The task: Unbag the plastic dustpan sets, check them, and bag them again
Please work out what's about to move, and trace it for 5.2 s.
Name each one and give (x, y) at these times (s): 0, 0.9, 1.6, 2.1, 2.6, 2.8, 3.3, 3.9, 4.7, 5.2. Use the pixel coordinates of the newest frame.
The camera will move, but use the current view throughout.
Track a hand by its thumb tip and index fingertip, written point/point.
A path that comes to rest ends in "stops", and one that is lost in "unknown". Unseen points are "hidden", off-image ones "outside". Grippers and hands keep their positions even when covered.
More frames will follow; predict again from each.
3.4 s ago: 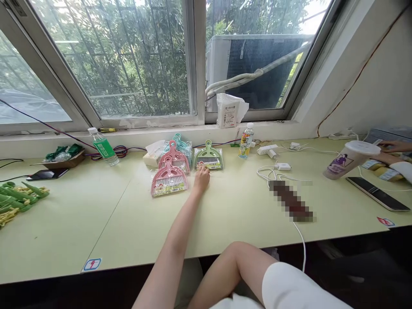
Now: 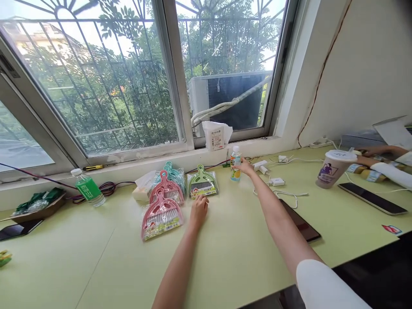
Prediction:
clear drink bottle with yellow and blue label: (236, 165) (242, 308) outside outside hidden hidden hidden hidden hidden (228, 275)
white bottle cap: (236, 149) outside outside (336, 268) (295, 261) (289, 254) (285, 247) (279, 239) (335, 301) (256, 287)
left hand: (205, 203)/(209, 204) (233, 300)/(221, 273) outside outside outside outside outside unknown
right hand: (233, 167)/(238, 163) outside/(244, 284) outside (350, 306)/(299, 249) (305, 280)/(274, 246) (296, 271)/(272, 242) (292, 260)/(268, 234) (274, 238)/(261, 222) outside/(295, 259) (266, 282)/(245, 260)

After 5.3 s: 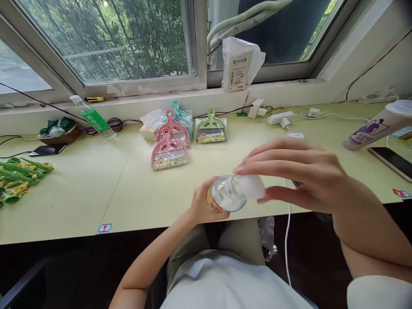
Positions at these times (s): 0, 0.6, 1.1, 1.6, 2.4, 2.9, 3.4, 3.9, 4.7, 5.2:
clear drink bottle with yellow and blue label: (225, 194) (208, 183) (211, 183) (207, 181) (205, 179) (232, 151) (250, 126) (263, 109) stops
white bottle cap: (251, 185) (198, 166) (194, 166) (200, 163) (208, 164) (240, 127) (260, 103) (273, 87) stops
bagged pink dustpan set: (169, 153) (169, 153) (169, 153) (169, 153) (169, 153) (169, 153) (166, 151) (167, 152) (208, 146) (198, 144)
left hand: (231, 209)/(221, 180) (225, 198)/(215, 176) (225, 196)/(212, 177) (228, 194)/(215, 176) (225, 194)/(212, 172) (200, 169)/(200, 160) (175, 165)/(174, 154) (174, 165)/(177, 162) (201, 151)/(202, 148) (192, 150)/(189, 147)
right hand: (257, 195)/(238, 176) (235, 167)/(216, 174) (218, 175)/(223, 161) (210, 164)/(227, 167) (216, 190)/(205, 164) (231, 155)/(236, 141) unknown

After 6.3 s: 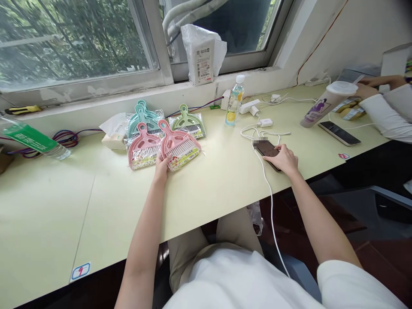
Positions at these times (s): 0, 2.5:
long white cable: (271, 196) (328, 167)
right hand: (264, 157)/(276, 149) (361, 156)/(324, 148)

